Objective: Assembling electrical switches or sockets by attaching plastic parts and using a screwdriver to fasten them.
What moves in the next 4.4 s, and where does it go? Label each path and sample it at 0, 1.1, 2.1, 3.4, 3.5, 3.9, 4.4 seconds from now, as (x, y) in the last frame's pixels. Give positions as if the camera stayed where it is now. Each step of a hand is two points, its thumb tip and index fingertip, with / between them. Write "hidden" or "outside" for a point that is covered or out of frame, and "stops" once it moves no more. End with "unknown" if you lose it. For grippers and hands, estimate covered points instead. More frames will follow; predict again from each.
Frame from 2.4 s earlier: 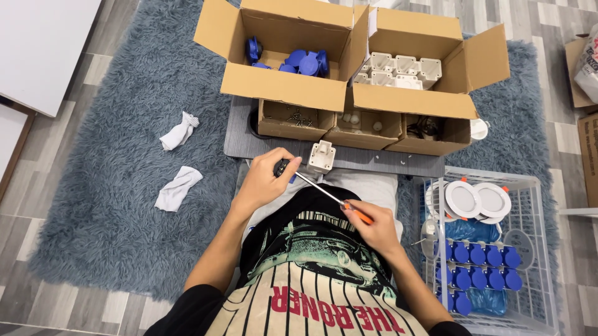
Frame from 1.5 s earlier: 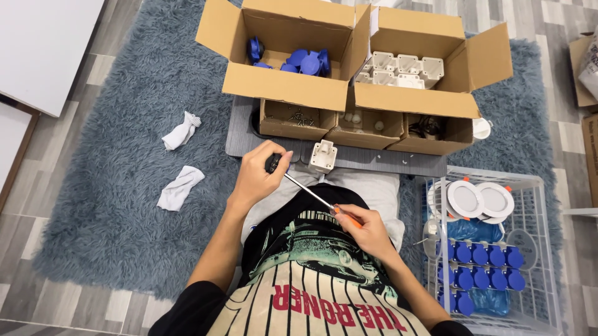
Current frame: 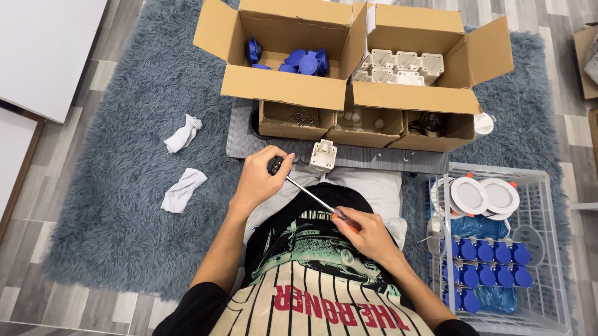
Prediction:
orange-handled screwdriver: (329, 208) (328, 199) (343, 187) stops
blue socket cover with black core: (276, 165) (271, 159) (325, 191) (321, 179) (323, 182) stops
left hand: (291, 156)/(286, 165) (288, 154)/(281, 155) (322, 170)/(338, 180) (326, 193)/(324, 164) (330, 198)/(326, 166) (330, 206)/(334, 171) (329, 194)/(331, 170)
right hand: (338, 221)/(335, 211) (341, 214)/(337, 203) (314, 203)/(327, 171) (327, 197)/(338, 169) (336, 193)/(338, 169) (331, 197)/(335, 182) (342, 197)/(340, 188)

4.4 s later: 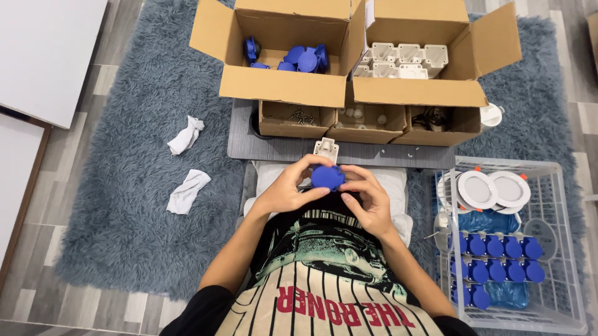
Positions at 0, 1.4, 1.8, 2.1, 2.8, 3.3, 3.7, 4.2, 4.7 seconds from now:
blue socket cover with black core: (327, 178) hidden hidden hidden (271, 56) stops
left hand: (329, 191)/(331, 167) (281, 107)/(282, 95) (316, 160)/(313, 136) (338, 168)/(318, 130) (340, 169)/(335, 140) (341, 169)/(335, 141) (340, 168)/(334, 141) stops
right hand: (343, 193)/(340, 184) (376, 164)/(382, 150) (369, 163)/(373, 152) (373, 164)/(369, 165) (365, 151)/(362, 148) (359, 147)/(357, 145) (354, 143)/(352, 141) (337, 143)/(332, 139) (337, 146)/(330, 145)

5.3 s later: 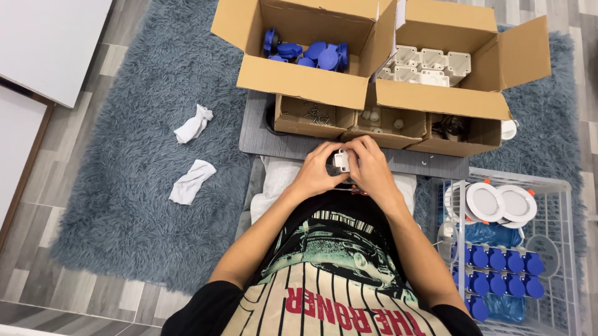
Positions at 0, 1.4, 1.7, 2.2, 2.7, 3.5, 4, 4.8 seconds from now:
right hand: (351, 150)/(344, 149) (351, 152)/(345, 151) (352, 153)/(346, 151) (351, 152)/(346, 152) (353, 151)/(346, 150) (353, 149)/(347, 148) (363, 160)/(359, 157) (361, 169)/(356, 169)

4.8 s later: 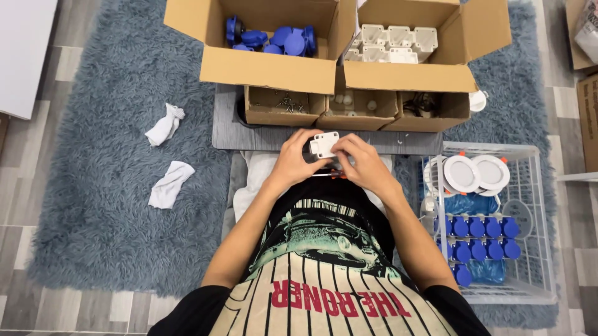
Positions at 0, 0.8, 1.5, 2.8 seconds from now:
white plastic socket housing: (324, 146) (324, 153) (336, 156) (332, 157)
left hand: (327, 163)/(322, 134) (320, 149)/(324, 136) (327, 165)/(328, 135) (327, 171)/(327, 138)
right hand: (339, 153)/(333, 154) (348, 145)/(343, 140) (337, 180)/(339, 153) (337, 177)/(339, 146)

